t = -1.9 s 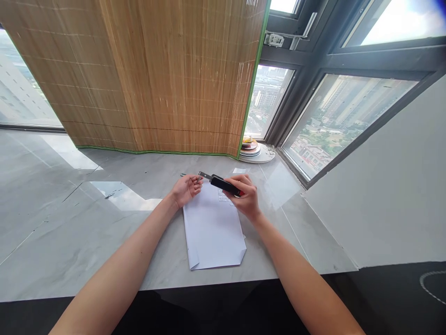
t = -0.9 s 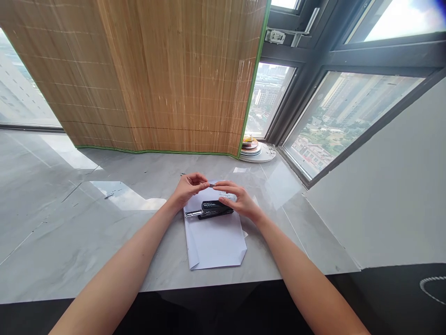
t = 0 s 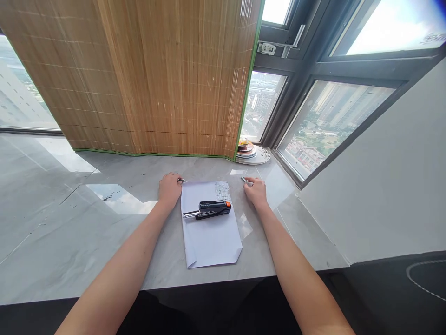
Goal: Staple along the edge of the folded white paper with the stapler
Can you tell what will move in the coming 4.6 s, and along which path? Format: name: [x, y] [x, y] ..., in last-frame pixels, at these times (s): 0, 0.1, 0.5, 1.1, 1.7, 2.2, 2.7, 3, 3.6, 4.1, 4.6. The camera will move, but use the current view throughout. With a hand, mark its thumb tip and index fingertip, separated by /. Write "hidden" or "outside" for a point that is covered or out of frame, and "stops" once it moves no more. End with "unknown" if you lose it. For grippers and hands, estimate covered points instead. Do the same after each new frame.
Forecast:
black stapler with orange button: [213, 208] [213, 208] [211, 209] [223, 191] [223, 191] [232, 191] [222, 195] [236, 182] [237, 191] [233, 193] [231, 194]
folded white paper: [210, 228] [210, 228] [210, 228] [210, 228] [210, 228] [210, 228] [210, 228] [208, 225] [205, 218] stops
strip of metal staples: [181, 181] [181, 177] [185, 173] [207, 190] [207, 191] hidden hidden hidden hidden hidden hidden
left hand: [180, 181]/[183, 181] [182, 178]/[184, 178] [192, 172]/[192, 168] [209, 191]/[210, 191] [209, 192]/[211, 193] [210, 194]/[213, 191] [210, 193]/[212, 187] [197, 186]/[200, 185] [192, 182]/[194, 182] [213, 212]/[224, 204] [213, 214]/[224, 207]
right hand: [245, 182]/[244, 179] [242, 179]/[240, 177] [211, 212]/[203, 203] [224, 194]/[219, 186] [223, 194]/[219, 186] [230, 194]/[228, 186] [220, 199]/[218, 190] [233, 186]/[233, 177] [234, 196]/[230, 187] [228, 190]/[223, 187] [225, 191]/[219, 188]

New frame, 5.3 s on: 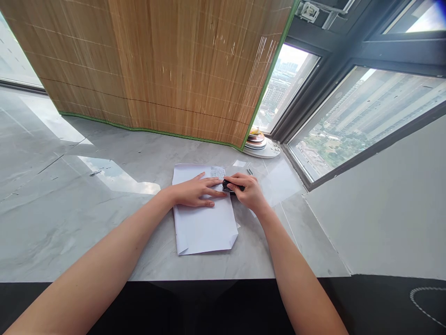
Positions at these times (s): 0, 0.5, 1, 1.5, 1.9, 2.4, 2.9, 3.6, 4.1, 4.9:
black stapler with orange button: [233, 186] [227, 188] [243, 179] [225, 176] [212, 188] [253, 203] [246, 204] [246, 204] [246, 204] [223, 198]
folded white paper: [204, 211] [204, 212] [202, 211] [203, 211] [210, 213] [249, 223] [240, 220] [172, 220] [218, 221] [218, 220]
left hand: [213, 206]/[226, 199] [214, 206]/[226, 200] [213, 205]/[225, 192] [181, 149]/[185, 167] [174, 150]/[178, 168] [173, 151]/[174, 167] [147, 140]/[144, 158] [96, 138]/[115, 158] [189, 157]/[177, 170] [204, 179]/[193, 182]
right hand: [229, 184]/[221, 180] [227, 188]/[217, 188] [246, 182]/[241, 169] [222, 179]/[226, 179] [214, 195]/[215, 192] [260, 196]/[258, 191] [232, 179]/[233, 169] [174, 175]/[180, 159] [215, 179]/[218, 164] [225, 207]/[221, 195]

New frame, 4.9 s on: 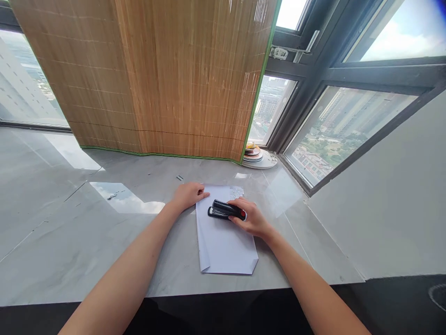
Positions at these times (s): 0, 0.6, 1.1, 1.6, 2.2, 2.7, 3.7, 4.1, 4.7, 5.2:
black stapler with orange button: [227, 211] [224, 211] [223, 210] [226, 207] [224, 200] [225, 212] stops
strip of metal staples: [180, 178] [180, 178] [180, 178] [180, 178] [180, 178] [180, 178] hidden hidden hidden [191, 185]
strip of metal staples: hidden hidden hidden hidden [207, 191] [213, 186] [247, 186] [258, 186] [257, 183] [257, 182]
left hand: [208, 194]/[198, 198] [205, 191]/[196, 196] [203, 191]/[195, 196] [203, 179]/[196, 189] [208, 179]/[212, 195] [213, 183]/[212, 181] [190, 177]/[195, 175] [180, 184]/[186, 181] [192, 184]/[198, 184] [192, 186]/[195, 186]
right hand: [230, 219]/[225, 208] [247, 201]/[244, 211] [242, 206]/[247, 219] [227, 212]/[226, 205] [231, 210]/[220, 207] [227, 218]/[225, 209] [248, 190]/[247, 183] [258, 192]/[257, 187] [259, 189]/[256, 189] [255, 189]/[253, 192]

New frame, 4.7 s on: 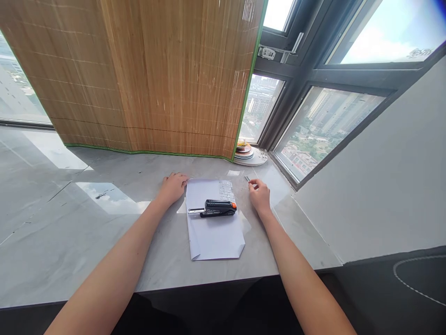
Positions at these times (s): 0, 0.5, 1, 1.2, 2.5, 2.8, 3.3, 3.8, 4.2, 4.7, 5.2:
black stapler with orange button: [219, 208] [219, 208] [218, 207] [223, 200] [226, 194] [227, 194] [230, 193] [224, 204] [225, 201] [242, 185] [238, 193]
folded white paper: [215, 221] [215, 221] [215, 221] [215, 221] [215, 221] [215, 221] [215, 221] [215, 221] [215, 221] [207, 221] [203, 215]
strip of metal staples: hidden [184, 182] [185, 173] [188, 176] [209, 192] [210, 192] hidden hidden hidden hidden hidden
left hand: [185, 181]/[190, 181] [184, 183]/[187, 183] [189, 173]/[189, 175] [200, 176]/[202, 182] [209, 193]/[211, 194] [210, 193]/[211, 194] [210, 193]/[213, 192] [215, 214]/[218, 197] [217, 207]/[217, 194] [189, 181]/[193, 182] [186, 177]/[188, 178]
right hand: [250, 185]/[247, 185] [246, 185]/[244, 188] [220, 212]/[218, 203] [224, 203]/[222, 196] [227, 198]/[226, 191] [227, 197]/[227, 190] [230, 196]/[229, 189] [225, 208]/[222, 200] [225, 205]/[223, 197] [243, 186]/[244, 179] [238, 195]/[235, 186]

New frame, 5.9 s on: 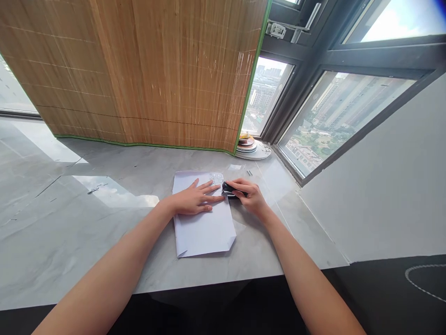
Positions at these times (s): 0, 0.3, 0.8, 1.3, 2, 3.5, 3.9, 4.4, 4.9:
black stapler with orange button: [233, 190] [232, 190] [229, 190] [236, 189] [247, 182] [239, 246] stops
folded white paper: [203, 215] [204, 216] [204, 215] [208, 215] [205, 215] [253, 217] [186, 226] [162, 232] [216, 231]
left hand: [212, 208]/[225, 201] [213, 210]/[226, 201] [214, 210]/[225, 201] [213, 209]/[226, 201] [212, 210]/[223, 200] [170, 160]/[177, 174] [149, 159]/[162, 169] [106, 207]/[103, 197] [108, 207]/[106, 202]
right hand: [234, 190]/[225, 183] [233, 189]/[223, 183] [233, 191]/[221, 186] [242, 192]/[227, 181] [249, 184]/[249, 177] [241, 180]/[239, 171] [186, 183]/[190, 170] [162, 186]/[169, 168] [208, 191]/[212, 174]

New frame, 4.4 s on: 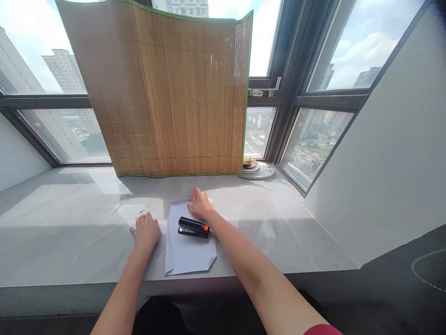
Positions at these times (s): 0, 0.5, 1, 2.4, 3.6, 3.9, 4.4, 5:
black stapler with orange button: [194, 228] [194, 228] [194, 228] [194, 228] [244, 263] [240, 254] [235, 264] [244, 245]
folded white paper: [190, 240] [232, 240] [229, 240] [226, 235] [231, 250] stops
left hand: [153, 221]/[150, 215] [155, 220]/[152, 218] [154, 220]/[151, 218] [154, 220]/[150, 217] [219, 244]/[216, 229] [218, 245]/[213, 227] [194, 214]/[203, 215] [198, 227]/[198, 216]
right hand: [188, 205]/[192, 191] [222, 207]/[225, 193] [220, 206]/[222, 193] [229, 190]/[225, 195] [239, 233]/[243, 232] [235, 237]/[236, 222] [234, 237]/[224, 233] [235, 229]/[234, 223]

